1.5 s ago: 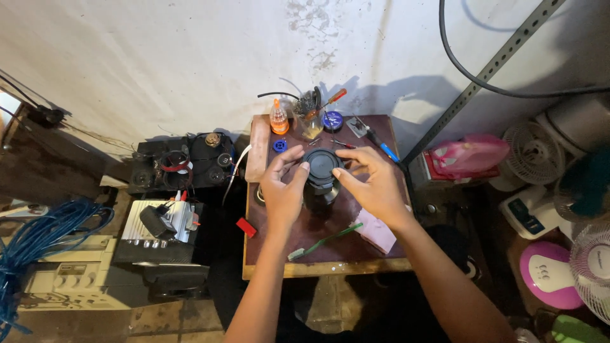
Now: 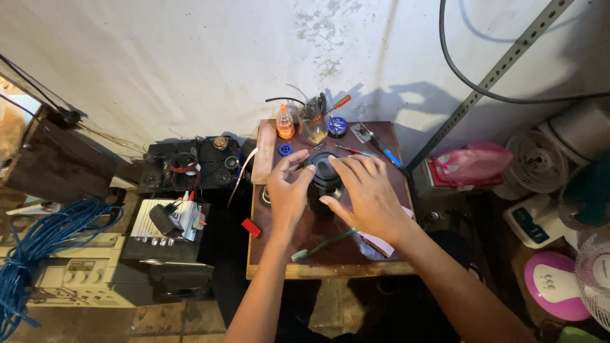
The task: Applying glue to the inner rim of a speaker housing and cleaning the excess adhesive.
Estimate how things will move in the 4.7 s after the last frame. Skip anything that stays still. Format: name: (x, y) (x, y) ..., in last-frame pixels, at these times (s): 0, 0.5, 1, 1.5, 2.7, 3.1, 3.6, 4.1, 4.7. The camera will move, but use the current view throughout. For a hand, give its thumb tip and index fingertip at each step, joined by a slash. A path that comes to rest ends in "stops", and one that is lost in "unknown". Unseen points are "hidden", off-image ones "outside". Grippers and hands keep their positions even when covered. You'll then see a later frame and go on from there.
left hand: (313, 168)/(306, 151) (315, 170)/(308, 148) (312, 170)/(309, 151) (313, 173)/(305, 150) (344, 193)/(307, 149) (344, 187)/(319, 146) (298, 214)/(282, 187) (308, 218)/(295, 191) (293, 213)/(288, 191)
right hand: (324, 198)/(328, 160) (323, 196)/(329, 156) (339, 178)/(342, 154) (341, 173)/(343, 156) (319, 214)/(330, 174) (315, 198)/(335, 178) (323, 223)/(345, 183) (317, 218)/(326, 194) (328, 248)/(326, 247)

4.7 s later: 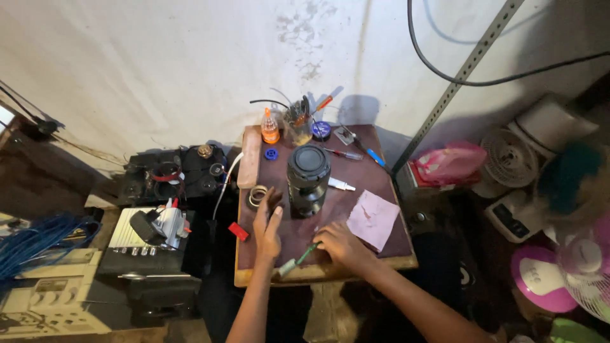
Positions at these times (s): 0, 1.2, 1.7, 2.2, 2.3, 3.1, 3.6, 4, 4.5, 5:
black cylindrical speaker housing: (308, 178) (308, 178) (308, 178) (308, 178) (308, 178) (305, 169) stops
green toothbrush: (308, 252) (290, 116) (284, 117) (309, 66) (343, 73) (353, 192) (347, 195) (342, 194) (352, 202) (372, 212)
left hand: (279, 208)/(273, 188) (273, 206)/(270, 188) (276, 208)/(274, 190) (274, 205)/(273, 189) (276, 206)/(273, 189) (304, 172)/(285, 153) (297, 168)/(285, 158) (293, 169)/(286, 159) (297, 167)/(286, 159) (313, 169)/(284, 157)
right hand: (316, 244)/(314, 243) (283, 114)/(293, 116) (272, 101)/(274, 86) (308, 39)/(302, 19) (337, 38)/(328, 35) (299, 186)/(306, 186) (290, 183)/(300, 186) (289, 179)/(300, 185) (300, 185)/(311, 192) (316, 195)/(320, 196)

